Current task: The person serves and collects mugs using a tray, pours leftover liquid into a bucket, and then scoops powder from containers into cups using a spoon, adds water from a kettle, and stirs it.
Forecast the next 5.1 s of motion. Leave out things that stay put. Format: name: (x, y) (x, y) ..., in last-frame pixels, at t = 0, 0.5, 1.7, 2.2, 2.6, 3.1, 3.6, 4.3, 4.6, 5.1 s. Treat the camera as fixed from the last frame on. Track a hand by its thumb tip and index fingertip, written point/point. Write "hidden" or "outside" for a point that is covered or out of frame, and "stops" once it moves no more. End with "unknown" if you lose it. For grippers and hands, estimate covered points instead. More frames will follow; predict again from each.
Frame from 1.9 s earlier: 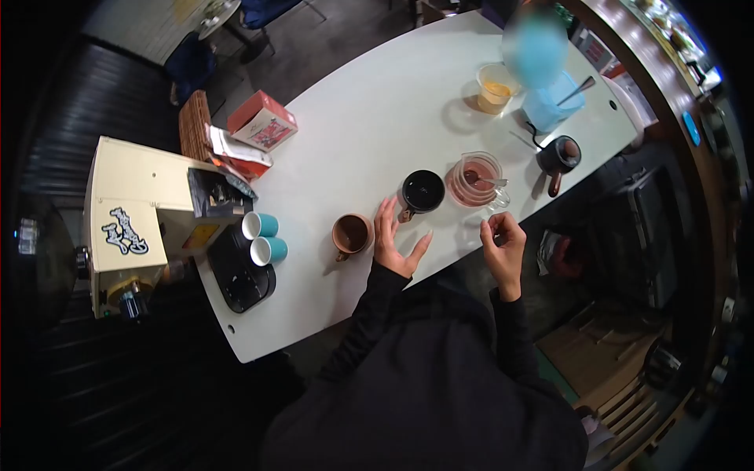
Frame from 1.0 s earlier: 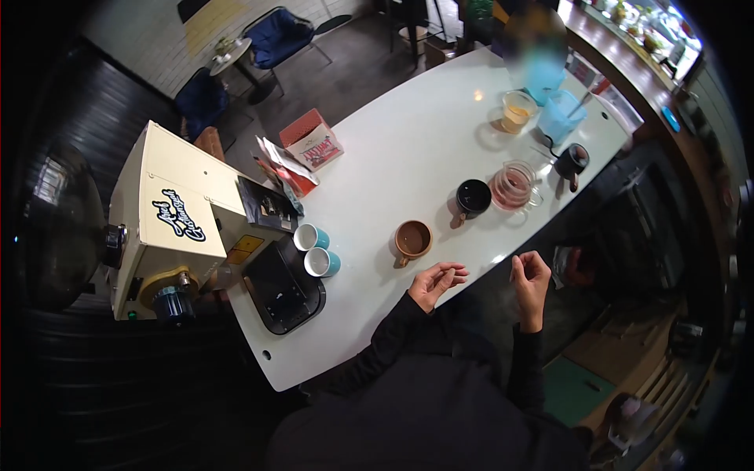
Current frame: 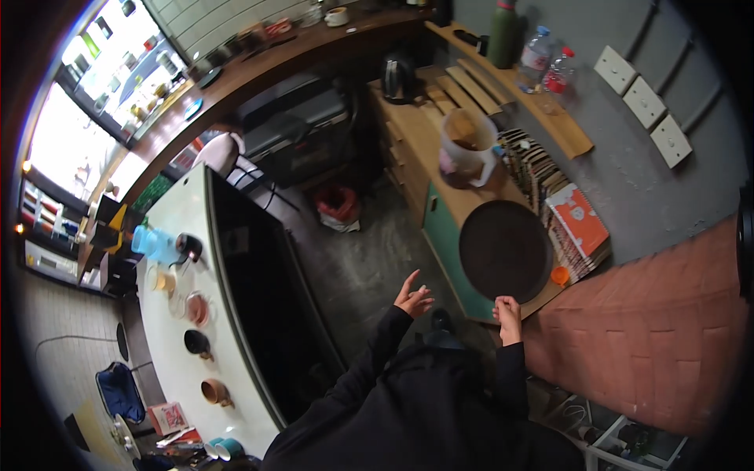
round dark brown serving tray: (505, 251) (506, 254) (293, 373) (294, 388) (305, 401) (319, 423) (316, 419) outside outside outside
black mug with brown handle: (197, 343) (197, 343) (197, 343) (197, 343) (195, 344) (194, 342) (206, 380) outside outside outside
left hand: (423, 289)/(415, 272) (482, 265)/(469, 261) (304, 423)/(307, 403) (329, 436)/(320, 417) (359, 433)/(340, 419) (375, 446)/(357, 433) (371, 446)/(352, 430) outside outside outside
right hand: (497, 299)/(496, 299) (533, 299)/(529, 296) (292, 332)/(308, 328) (218, 334)/(207, 327) (210, 352)/(184, 336) (203, 353)/(180, 336) (217, 388)/(194, 384) outside outside outside

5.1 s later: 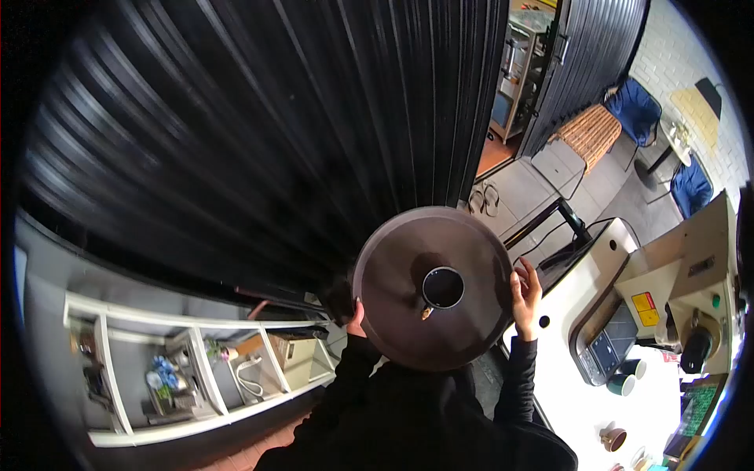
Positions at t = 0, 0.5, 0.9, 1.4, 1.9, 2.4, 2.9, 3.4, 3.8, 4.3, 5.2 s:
round dark brown serving tray: (434, 288) (464, 198) (521, 168) (592, 164) (629, 170) (665, 185) (702, 231) (714, 287) (721, 319) hidden hidden
black mug with brown handle: (442, 287) (468, 204) (525, 173) (591, 165) (628, 170) (664, 186) (702, 233) (714, 289) (720, 322) hidden hidden
left hand: (359, 302)/(376, 294) (397, 186)/(414, 192) (479, 138)/(488, 150) (564, 128)/(566, 140) (612, 138)/(611, 150) (660, 163)/(658, 173) (700, 208)/(697, 218) (715, 266)/(711, 271) (725, 299)/(720, 302) unknown
right hand: (513, 275)/(520, 262) (520, 205)/(528, 205) (562, 193)/(573, 198) (618, 193)/(623, 202) (647, 192)/(651, 202) (672, 206)/(675, 213) (706, 256)/(707, 262) (716, 309)/(716, 312) (718, 342)/(718, 343) unknown

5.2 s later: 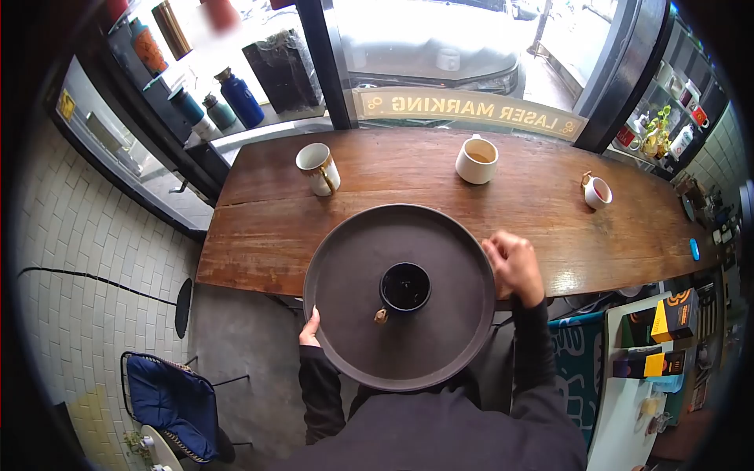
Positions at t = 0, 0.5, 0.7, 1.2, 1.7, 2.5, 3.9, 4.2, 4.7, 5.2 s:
round dark brown serving tray: (399, 297) (421, 278) (424, 277) (427, 271) (425, 270) (426, 269) (427, 268) (427, 268) (424, 267) (438, 306)
black mug with brown handle: (404, 287) (429, 263) (430, 262) (430, 257) (429, 255) (490, 171) (495, 176) stops
wide plain white mug: (477, 160) (476, 158) (488, 165) (546, 202) (552, 201) (552, 201) (549, 209) (554, 209) (559, 219) (523, 263)
left hand: (312, 306)/(326, 301) (337, 300)/(351, 295) (341, 302)/(358, 297) (345, 296)/(357, 292) (346, 296)/(359, 291) (345, 295)/(358, 291) (345, 294)/(357, 288) (344, 292)/(357, 286) (340, 295)/(351, 288) (370, 353)/(367, 350)
right hand: (485, 244)/(494, 245) (466, 170)/(486, 141) (480, 175)/(498, 150) (537, 212)/(561, 183) (459, 273)/(445, 207) (478, 182)/(507, 158) (561, 182)/(565, 196) (580, 199)/(573, 213) (576, 232)/(571, 246) (545, 270)/(542, 291)

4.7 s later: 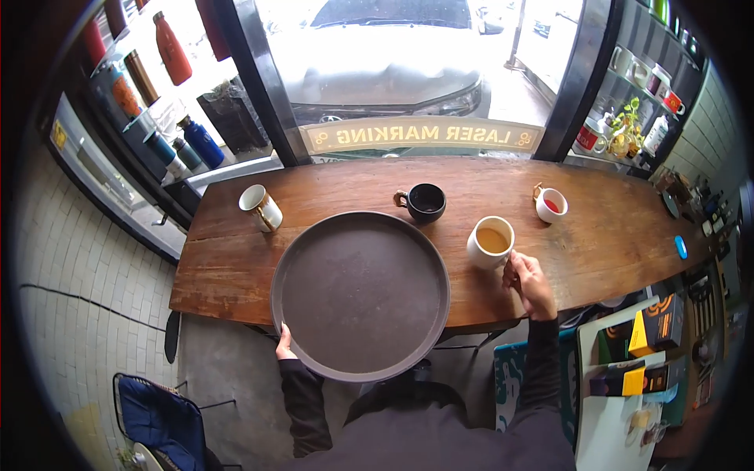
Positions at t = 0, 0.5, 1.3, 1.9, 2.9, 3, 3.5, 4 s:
round dark brown serving tray: (360, 297) (376, 333) (283, 467) outside (265, 449) (271, 444) (290, 430) (297, 425)
wide plain white mug: (490, 241) (430, 293) outside outside (235, 373) (248, 360) (284, 317) (279, 303)
left hand: (279, 322)/(294, 316) (307, 376)/(312, 374) outside outside outside outside (267, 458)/(283, 459) (270, 456)/(287, 460)
right hand: (514, 253)/(509, 269) (462, 299)/(463, 321) outside outside (245, 377)/(248, 384) (256, 364)/(260, 371) (287, 317)/(293, 319) (285, 309)/(290, 306)

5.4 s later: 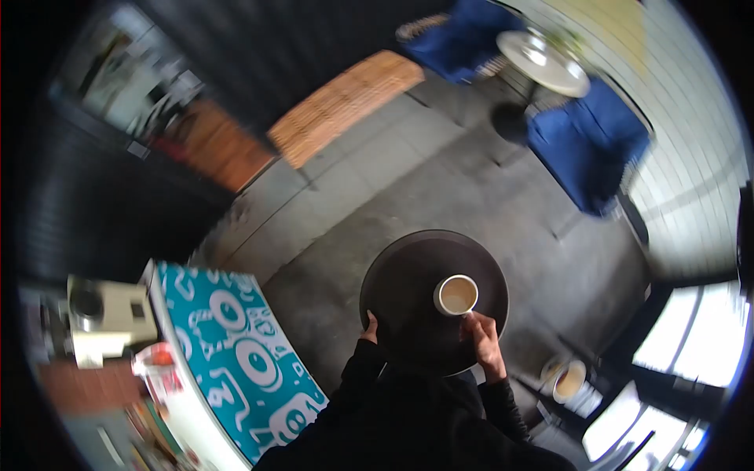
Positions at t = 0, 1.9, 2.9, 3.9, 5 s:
round dark brown serving tray: (434, 303) (161, 193) (116, 257) (120, 342) (157, 424)
wide plain white mug: (456, 296) (161, 190) (115, 255) (118, 342) (155, 424)
left hand: (363, 310)/(376, 313) (168, 246)/(168, 241) (122, 281)/(124, 280) (127, 349)/(128, 341) (164, 435)/(169, 432)
right hand: (470, 313)/(466, 333) (153, 156)/(156, 155) (108, 236)/(109, 235) (110, 337)/(112, 341) (144, 413)/(146, 415)

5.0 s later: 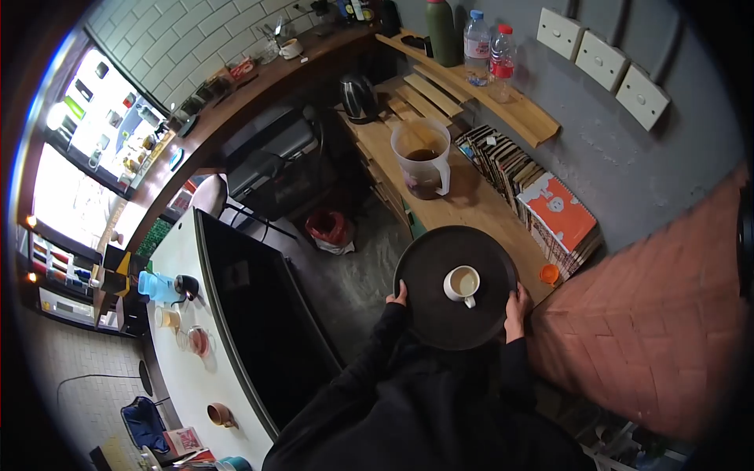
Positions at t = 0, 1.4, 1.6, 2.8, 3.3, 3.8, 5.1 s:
round dark brown serving tray: (456, 287) (477, 247) (477, 247) hidden hidden hidden hidden
wide plain white mug: (462, 284) (480, 242) (480, 241) (243, 418) (234, 437) (229, 445) (206, 450)
left hand: (404, 282)/(405, 287) (425, 252)/(421, 261) (407, 269)/(412, 274) (260, 427)/(259, 421) (249, 446)/(251, 443) (248, 452)/(252, 454) (225, 450)/(228, 447)
right hand: (513, 292)/(515, 280) (479, 257)/(479, 258) (479, 257)/(480, 259) (253, 410)/(260, 410) (236, 426)/(245, 420) (234, 438)/(245, 436) (210, 443)/(211, 440)

